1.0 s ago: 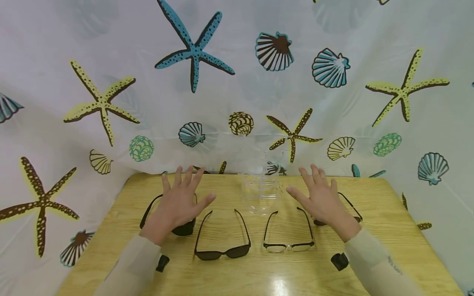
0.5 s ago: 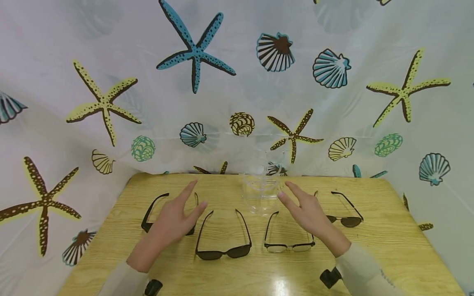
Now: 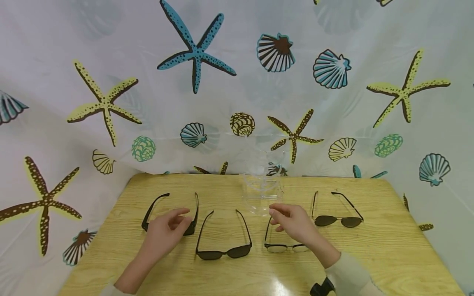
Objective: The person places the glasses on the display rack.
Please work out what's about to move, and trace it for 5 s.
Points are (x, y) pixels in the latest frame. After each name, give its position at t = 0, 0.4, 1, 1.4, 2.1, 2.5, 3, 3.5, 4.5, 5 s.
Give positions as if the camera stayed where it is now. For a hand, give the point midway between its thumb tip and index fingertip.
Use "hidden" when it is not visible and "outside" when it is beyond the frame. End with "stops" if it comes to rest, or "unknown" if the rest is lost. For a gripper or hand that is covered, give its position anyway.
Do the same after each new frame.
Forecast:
black oval sunglasses: (224, 252) (224, 252) (224, 252) (224, 252) (224, 253) (227, 249) (234, 243) (241, 239) (257, 228) (263, 217)
left hand: (185, 206) (185, 218) (188, 227) (190, 229) (191, 231) (193, 228) (201, 223) (207, 219) (223, 207) (228, 200)
right hand: (254, 202) (245, 215) (237, 223) (236, 226) (233, 228) (236, 224) (242, 219) (248, 215) (264, 207) (268, 199)

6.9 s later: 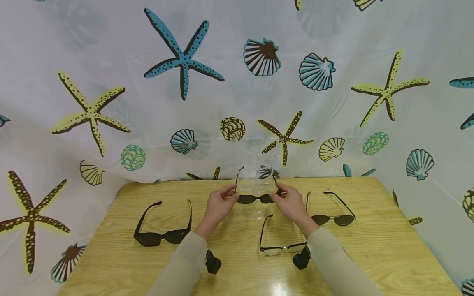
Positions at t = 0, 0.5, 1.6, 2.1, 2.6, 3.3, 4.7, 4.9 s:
left hand: (226, 185) (225, 185) (225, 186) (225, 186) (224, 186) (227, 204) (247, 230) (247, 230)
right hand: (257, 184) (256, 183) (256, 184) (256, 185) (258, 184) (268, 193) (286, 227) (285, 228)

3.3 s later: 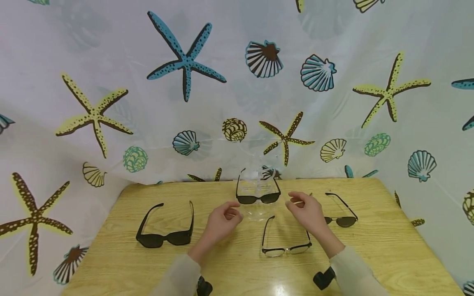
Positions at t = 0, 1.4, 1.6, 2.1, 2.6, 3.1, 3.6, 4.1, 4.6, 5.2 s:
clear-lens half-rim eyeglasses: (287, 250) (287, 250) (287, 250) (287, 249) (287, 249) (285, 244) (278, 233) (272, 220) (268, 208) (264, 198)
left hand: (230, 204) (250, 230) (250, 230) (251, 232) (250, 232) (248, 227) (241, 219) (236, 207) (233, 197) (232, 188)
right hand: (270, 193) (289, 226) (287, 227) (286, 229) (287, 227) (285, 221) (280, 211) (274, 201) (269, 192) (266, 185)

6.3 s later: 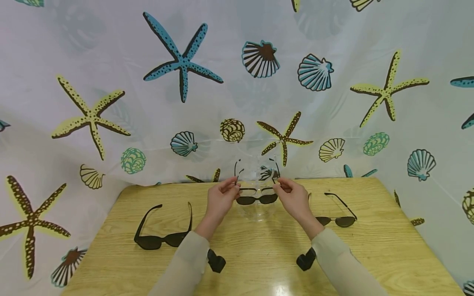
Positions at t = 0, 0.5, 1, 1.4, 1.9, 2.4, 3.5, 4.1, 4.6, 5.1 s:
left hand: (226, 178) (226, 176) (226, 176) (226, 176) (226, 176) (226, 176) (241, 197) (266, 206) (280, 209) (285, 208)
right hand: (259, 178) (259, 176) (259, 176) (259, 176) (259, 176) (259, 177) (287, 185) (312, 191) (328, 197) (334, 203)

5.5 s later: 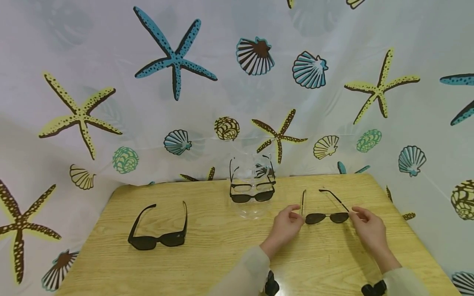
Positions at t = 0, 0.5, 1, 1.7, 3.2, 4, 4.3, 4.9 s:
metal aviator sunglasses: (327, 215) (327, 215) (326, 216) (325, 221) (309, 215) (285, 208) (275, 201) (265, 189)
left hand: (284, 205) (288, 207) (285, 207) (281, 208) (264, 203) (239, 198) (227, 190) (220, 179)
right hand: (327, 203) (325, 204) (325, 204) (322, 207) (307, 195) (288, 188) (280, 185) (273, 175)

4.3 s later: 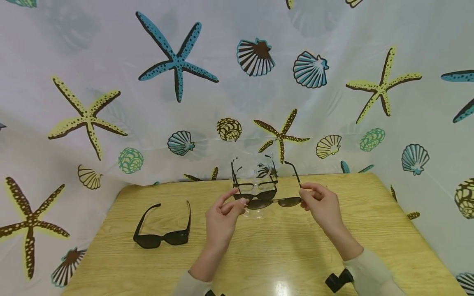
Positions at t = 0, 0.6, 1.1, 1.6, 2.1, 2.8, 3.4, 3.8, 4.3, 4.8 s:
metal aviator sunglasses: (276, 201) (267, 189) (264, 183) (262, 180) (260, 179) (258, 174) (257, 173) stops
left hand: (229, 190) (222, 178) (222, 173) (221, 171) (220, 170) (220, 167) stops
right hand: (281, 184) (274, 175) (272, 170) (271, 168) (269, 168) (266, 165) stops

